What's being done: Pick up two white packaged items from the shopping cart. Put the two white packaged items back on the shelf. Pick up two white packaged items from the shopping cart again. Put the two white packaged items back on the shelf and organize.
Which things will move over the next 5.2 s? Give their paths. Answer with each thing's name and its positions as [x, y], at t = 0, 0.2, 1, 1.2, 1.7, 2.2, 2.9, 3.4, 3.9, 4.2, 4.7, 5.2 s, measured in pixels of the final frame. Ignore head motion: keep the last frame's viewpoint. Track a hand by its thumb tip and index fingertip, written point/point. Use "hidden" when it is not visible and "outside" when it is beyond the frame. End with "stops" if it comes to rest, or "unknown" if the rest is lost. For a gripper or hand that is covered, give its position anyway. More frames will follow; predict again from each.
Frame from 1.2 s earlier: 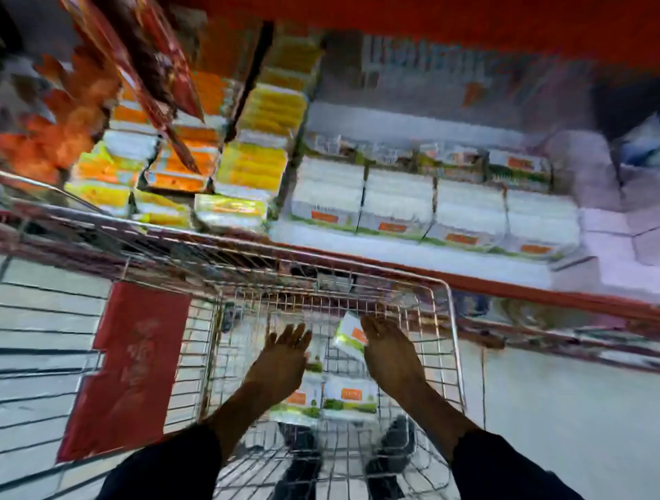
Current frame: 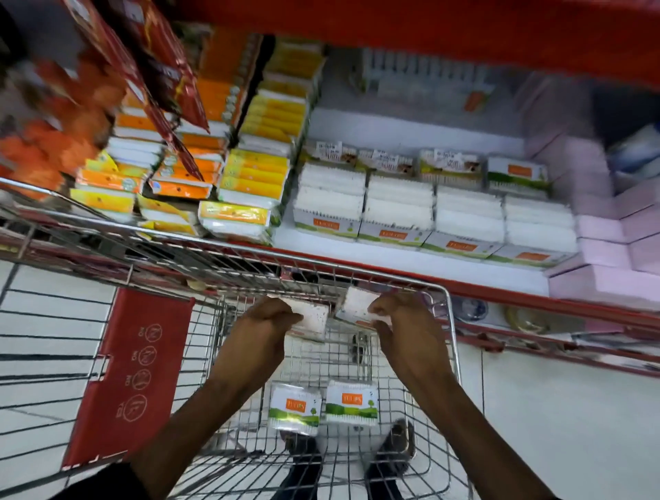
white cotton swab pack: [303, 318] [299, 282] [327, 234] [327, 236] [331, 237] [326, 236] stops
white cotton swab pack: [364, 308] [381, 275] [387, 244] [386, 244] [387, 244] stops
white cotton swab pack: [295, 408] [295, 408] [295, 408] [295, 408] [295, 408] [295, 408] [295, 408] [295, 423] [321, 362] [441, 326] [610, 266] [546, 256]
white cotton swab pack: [352, 402] [352, 402] [352, 402] [352, 402] [352, 402] [352, 402] [352, 402] [347, 414] [383, 346] [505, 307] [629, 269] [594, 265]
left hand: [273, 337]/[297, 320] [272, 306]/[296, 286] [299, 249]/[323, 232] [302, 247]/[326, 231] [309, 245]/[331, 230] [309, 252]/[322, 226] [291, 403]/[304, 368] [285, 401]/[296, 398] [283, 366]/[308, 350] [362, 313]/[383, 295] [502, 274]/[527, 256] [477, 270]/[501, 254]
right hand: [383, 328]/[371, 311] [403, 299]/[390, 279] [412, 268]/[391, 245] [410, 262]/[392, 243] [409, 264]/[391, 243] [402, 269]/[392, 240] [352, 401]/[347, 366] [355, 399]/[352, 387] [400, 364]/[387, 346] [506, 329]/[498, 307] [609, 283]/[600, 260] [584, 284]/[566, 259]

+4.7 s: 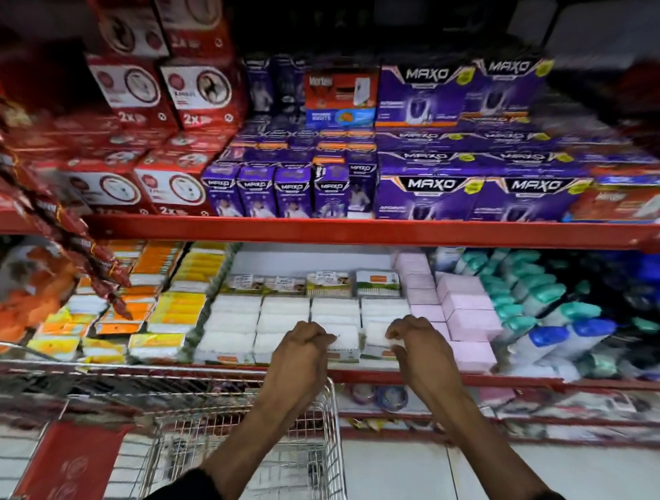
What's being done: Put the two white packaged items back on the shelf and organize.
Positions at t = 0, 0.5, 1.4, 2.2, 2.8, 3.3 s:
left hand: [322, 357]/[335, 342] [327, 358]/[344, 343] [322, 363]/[343, 344] [308, 372]/[322, 341] [219, 370]/[230, 352] [211, 363]/[232, 347]
right hand: [400, 353]/[388, 338] [404, 356]/[388, 340] [397, 362]/[381, 347] [382, 367]/[371, 341] [283, 383]/[273, 348] [292, 368]/[270, 350]

